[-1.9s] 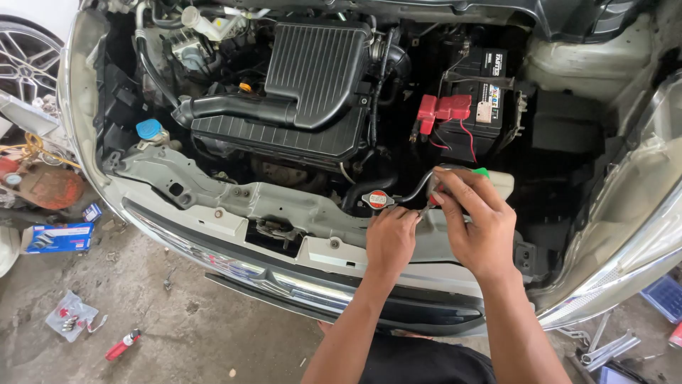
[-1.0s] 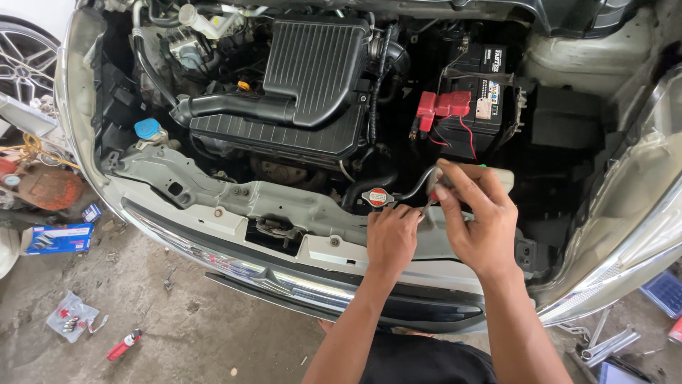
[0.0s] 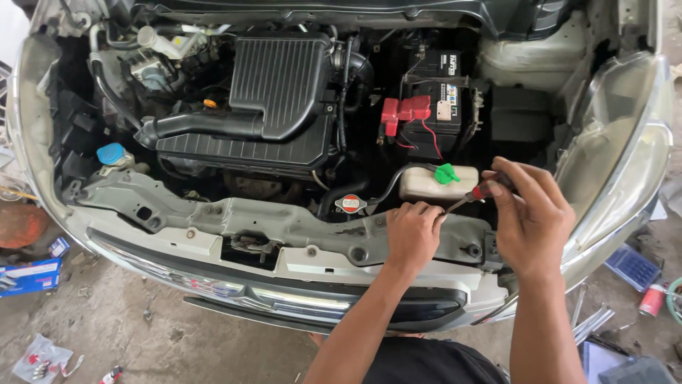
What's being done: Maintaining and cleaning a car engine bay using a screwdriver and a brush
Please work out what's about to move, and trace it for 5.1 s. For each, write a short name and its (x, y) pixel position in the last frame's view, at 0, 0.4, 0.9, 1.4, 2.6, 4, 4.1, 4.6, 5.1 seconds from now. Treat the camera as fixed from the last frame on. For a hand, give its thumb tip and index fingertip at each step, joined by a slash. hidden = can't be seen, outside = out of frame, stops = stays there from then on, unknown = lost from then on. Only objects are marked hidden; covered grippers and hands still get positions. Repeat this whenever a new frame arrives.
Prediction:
right hand: (497, 181)/(497, 162) (491, 181)/(495, 164) (476, 169)/(477, 150) (499, 172)/(496, 152) (491, 178)/(486, 151) (474, 181)/(480, 158) (496, 180)/(487, 154) (478, 183)/(482, 161) (475, 189)/(485, 164)

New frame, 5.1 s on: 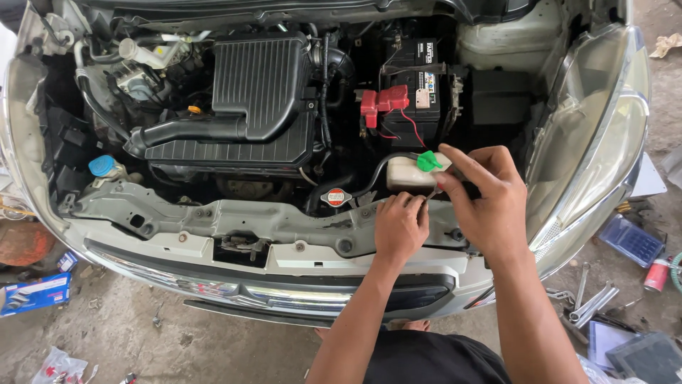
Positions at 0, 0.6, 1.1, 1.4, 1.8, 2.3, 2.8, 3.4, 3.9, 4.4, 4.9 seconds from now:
red and black screwdriver: (439, 187) (453, 183) (529, 210) (531, 212) (525, 211) (524, 212) (519, 214) (521, 214) (533, 221) (555, 314) (518, 362)
left hand: (423, 205)/(423, 200) (425, 206)/(426, 203) (492, 234)/(490, 231) (489, 237)/(488, 232) (488, 236)/(486, 231) (482, 236)/(484, 231) (480, 236)/(484, 229) (481, 236)/(486, 228) (487, 235)/(490, 231) (490, 240)/(496, 234) (502, 285)/(503, 287)
right hand: (440, 172)/(446, 146) (458, 177)/(458, 141) (539, 207)/(555, 172) (540, 212)/(555, 178) (541, 210)/(553, 171) (535, 202)/(543, 177) (531, 202)/(529, 183) (517, 204)/(534, 186) (517, 212)/(545, 197) (563, 344)/(583, 321) outside/(522, 363)

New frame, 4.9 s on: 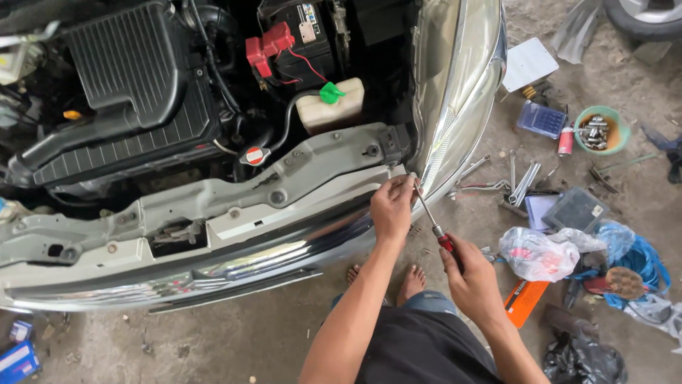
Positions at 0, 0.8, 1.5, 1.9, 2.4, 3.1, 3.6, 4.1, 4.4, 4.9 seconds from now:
right hand: (443, 253)/(445, 236) (444, 243)/(443, 231) (432, 245)/(438, 241) (434, 247)/(440, 240) (442, 247)/(448, 241) (444, 237)/(439, 238) (435, 248)/(442, 238) (447, 238)/(441, 242) (438, 244)/(445, 238) (449, 235)/(443, 242)

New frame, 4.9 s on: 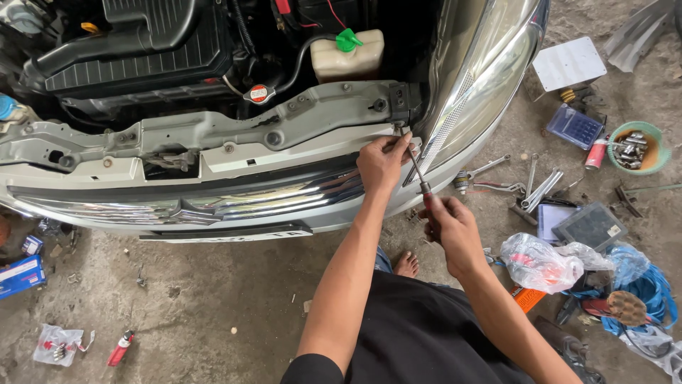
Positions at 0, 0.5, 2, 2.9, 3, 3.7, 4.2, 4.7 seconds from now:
red and black screwdriver: (426, 191) (423, 196) (450, 146) outside outside outside outside outside
left hand: (415, 134)/(409, 138) (415, 135)/(411, 140) (402, 103)/(408, 91) outside outside outside outside outside
right hand: (432, 196)/(426, 205) (435, 198)/(423, 205) (457, 160)/(460, 150) outside outside outside outside outside

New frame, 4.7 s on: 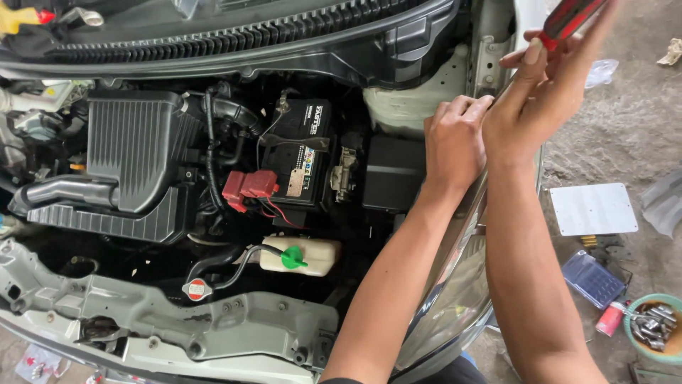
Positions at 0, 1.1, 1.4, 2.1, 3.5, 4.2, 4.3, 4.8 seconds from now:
red and black screwdriver: (545, 42) (550, 44) (535, 47) (561, 37) outside outside (543, 4) (534, 8)
left hand: (486, 120)/(492, 95) (491, 109)/(495, 97) (491, 110)/(494, 95) (494, 109)/(497, 94) (493, 77)/(487, 47) (495, 74)/(496, 66) stops
right hand: (549, 45)/(615, 12) (564, 53)/(572, 8) (512, 46)/(554, 54) (563, 42)/(565, 9) outside outside outside/(565, 9) outside/(537, 9)

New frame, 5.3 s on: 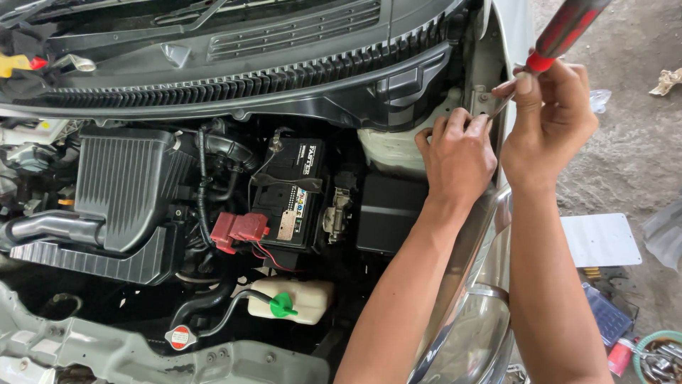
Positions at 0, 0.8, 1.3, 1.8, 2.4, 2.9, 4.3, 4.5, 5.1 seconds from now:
red and black screwdriver: (537, 64) (533, 79) (519, 87) (537, 66) (548, 76) (520, 96) (532, 3) (574, 6) (522, 28)
left hand: (487, 126)/(484, 130) (488, 128)/(486, 137) (482, 136)/(483, 138) (483, 134)/(486, 137) (485, 132)/(488, 138) (487, 135)/(488, 136) (491, 98)/(484, 100) (496, 96)/(492, 95) (500, 95)/(486, 93)
right hand: (527, 73)/(525, 65) (513, 76)/(546, 59) (489, 82)/(535, 95) (538, 82)/(516, 67) (553, 80)/(580, 28) (488, 90)/(535, 98) (520, 5)/outside (579, 9)/outside (509, 33)/(519, 15)

